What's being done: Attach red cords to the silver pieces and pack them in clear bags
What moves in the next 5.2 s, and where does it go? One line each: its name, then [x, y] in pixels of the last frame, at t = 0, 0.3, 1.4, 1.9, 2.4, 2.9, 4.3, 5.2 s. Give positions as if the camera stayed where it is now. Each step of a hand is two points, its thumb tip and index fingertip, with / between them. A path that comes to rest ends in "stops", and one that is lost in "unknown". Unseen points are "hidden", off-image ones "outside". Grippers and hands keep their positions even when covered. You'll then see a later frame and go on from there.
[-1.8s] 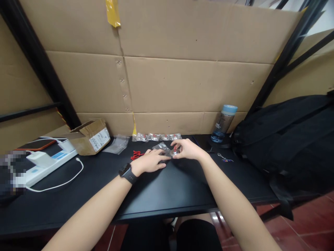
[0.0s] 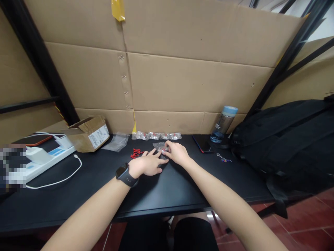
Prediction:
clear plastic bag: [161, 149] [161, 148] [166, 155] [165, 152] [164, 147] [164, 153] [144, 137] [141, 135]
pair of silver discs with red cords: [165, 149] [163, 148] [165, 151] [164, 150] [162, 145] [163, 154] [144, 137] [141, 135]
silver disc: hidden hidden hidden hidden hidden hidden [177, 151] [166, 142]
left hand: [161, 171]/[169, 162] [163, 170]/[169, 158] [160, 163]/[164, 165] [160, 154]/[158, 154] [157, 151]/[156, 143] [156, 158]/[162, 156] [144, 141]/[143, 141] [161, 145]/[160, 146]
right hand: [164, 153]/[166, 148] [165, 152]/[167, 147] [165, 153]/[165, 146] [167, 153]/[167, 153] [169, 149]/[169, 146] [171, 157]/[162, 153] [178, 155]/[175, 146] [166, 149]/[165, 138]

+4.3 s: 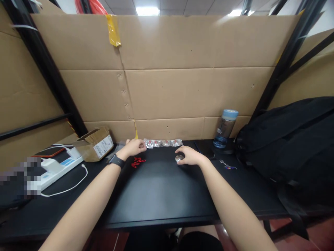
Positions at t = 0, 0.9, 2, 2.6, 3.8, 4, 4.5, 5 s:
silver disc: [179, 158] [164, 150] [161, 155] [162, 156] [167, 163] stops
silver disc: hidden hidden hidden hidden hidden [180, 157] [180, 157] [170, 149]
red cord: hidden hidden hidden hidden hidden [137, 157] [142, 161] [156, 154]
left hand: [145, 149]/[144, 149] [159, 153]/[159, 154] [159, 154]/[159, 155] [159, 156]/[160, 156] [141, 156]/[141, 157] [139, 157]/[139, 157] [142, 161]/[142, 163] [157, 155]/[157, 155]
right hand: [179, 162]/[176, 153] [164, 157]/[163, 146] [160, 153]/[161, 157] [163, 158]/[162, 159] [175, 159]/[173, 156] [183, 165]/[178, 157] [180, 163]/[177, 158] [169, 156]/[167, 147]

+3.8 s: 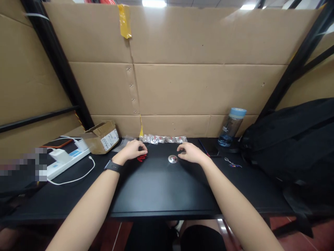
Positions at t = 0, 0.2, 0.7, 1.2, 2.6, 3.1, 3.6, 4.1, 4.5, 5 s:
silver disc: [173, 159] [173, 159] [173, 159] [173, 159] [173, 159] [173, 159] [173, 159] [172, 159] [172, 160] [168, 148]
silver disc: hidden [185, 154] [185, 154] [176, 145] [168, 149] [168, 152] [167, 156] [165, 162] [164, 158] [165, 148]
red cord: hidden hidden hidden hidden hidden hidden hidden hidden [174, 155] [169, 147]
red cord: hidden [143, 152] [147, 155] [162, 149] [166, 148] [167, 150] [167, 157] [166, 158] [163, 154] [163, 147]
left hand: [146, 151]/[146, 152] [144, 152]/[144, 152] [147, 156]/[147, 158] [163, 150]/[162, 150] [165, 148]/[165, 149] [166, 149]/[167, 147] [167, 160]/[168, 158] [167, 159]/[167, 162] [164, 155]/[165, 156] [164, 148]/[164, 149]
right hand: [180, 156]/[178, 152] [187, 161]/[183, 153] [185, 160]/[181, 154] [175, 152]/[173, 143] [168, 148]/[168, 152] [169, 154]/[170, 156] [168, 161]/[170, 161] [169, 155]/[169, 158] [176, 158]/[173, 159] [169, 148]/[170, 149]

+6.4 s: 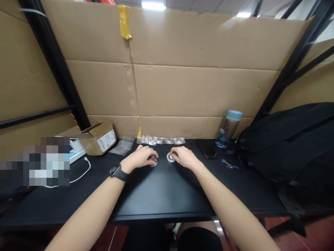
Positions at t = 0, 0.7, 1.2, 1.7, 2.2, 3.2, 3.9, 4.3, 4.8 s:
silver disc: [171, 158] [173, 161] [167, 158] [166, 152] [171, 147] [182, 142] [182, 156] [179, 158] [175, 158]
silver disc: [153, 162] [152, 164] [164, 156] [164, 152] [170, 147] [180, 142] [181, 156] [178, 158] [174, 158]
red cord: [172, 155] [173, 157] [169, 156] [167, 152] [174, 148] hidden hidden hidden hidden
red cord: [154, 158] [151, 160] [161, 155] [162, 150] [166, 146] hidden hidden hidden hidden
clear plastic bag: hidden hidden hidden hidden [129, 144] [168, 156] stops
left hand: [155, 163]/[157, 162] [150, 161]/[151, 164] [161, 155]/[161, 156] [163, 151]/[163, 152] [132, 147]/[127, 143] [157, 157]/[164, 158] [169, 172]/[176, 168] [168, 174]/[175, 169] [168, 175]/[175, 170]
right hand: [173, 156]/[171, 156] [176, 158]/[175, 159] [170, 156]/[170, 158] [166, 150]/[166, 145] [173, 145]/[170, 141] [178, 146]/[178, 139] [180, 166]/[180, 159] [175, 169]/[178, 163] [173, 168]/[174, 162]

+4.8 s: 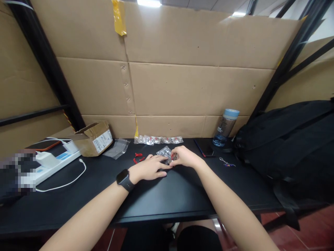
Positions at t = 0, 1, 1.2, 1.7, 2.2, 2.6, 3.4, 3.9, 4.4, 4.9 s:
silver disc: [173, 158] [165, 155] [165, 155] [166, 153] [168, 154] [166, 153] [165, 149] [163, 138] [164, 139] hidden
silver disc: [172, 158] [164, 155] [164, 155] [165, 153] [167, 154] [165, 153] [164, 149] [162, 138] [163, 139] hidden
clear plastic bag: [165, 154] [163, 159] [164, 157] [166, 155] [168, 154] [166, 153] [165, 149] [162, 138] [164, 139] hidden
left hand: [166, 174]/[174, 169] [157, 161]/[166, 155] [155, 160]/[163, 154] [161, 154]/[161, 155] [163, 154]/[163, 146] [159, 154]/[163, 152] [162, 150]/[161, 152] [142, 148]/[144, 148] [144, 153]/[143, 154] [152, 155]/[151, 157]
right hand: [171, 167]/[172, 161] [169, 156]/[167, 154] [173, 160]/[168, 154] [172, 154]/[172, 155] [173, 154]/[174, 155] [173, 155]/[172, 152] [167, 149]/[165, 148] [164, 137]/[166, 138] [171, 136]/[171, 134] [181, 160]/[177, 153]

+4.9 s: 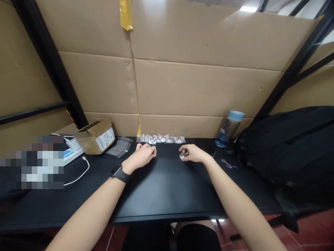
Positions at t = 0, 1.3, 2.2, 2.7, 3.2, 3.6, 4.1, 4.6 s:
silver disc: [184, 155] [168, 151] [170, 153] [171, 162] [170, 164] stops
red cord: hidden [164, 150] [169, 153] [170, 159] stops
silver disc: hidden hidden hidden hidden hidden [182, 155] [184, 156] [178, 148]
red cord: hidden hidden hidden hidden hidden hidden [142, 154] [158, 150]
left hand: [154, 154]/[154, 156] [164, 151]/[165, 152] [168, 154]/[168, 155] [169, 165]/[170, 163] [169, 163]/[170, 161] [152, 154]/[154, 151] [143, 153]/[143, 154] [158, 150]/[156, 151]
right hand: [183, 160]/[179, 153] [166, 157]/[168, 151] [170, 157]/[169, 159] [172, 159]/[172, 160] [172, 160]/[171, 162] [179, 159]/[176, 152] [185, 160]/[181, 155] [179, 154]/[177, 148]

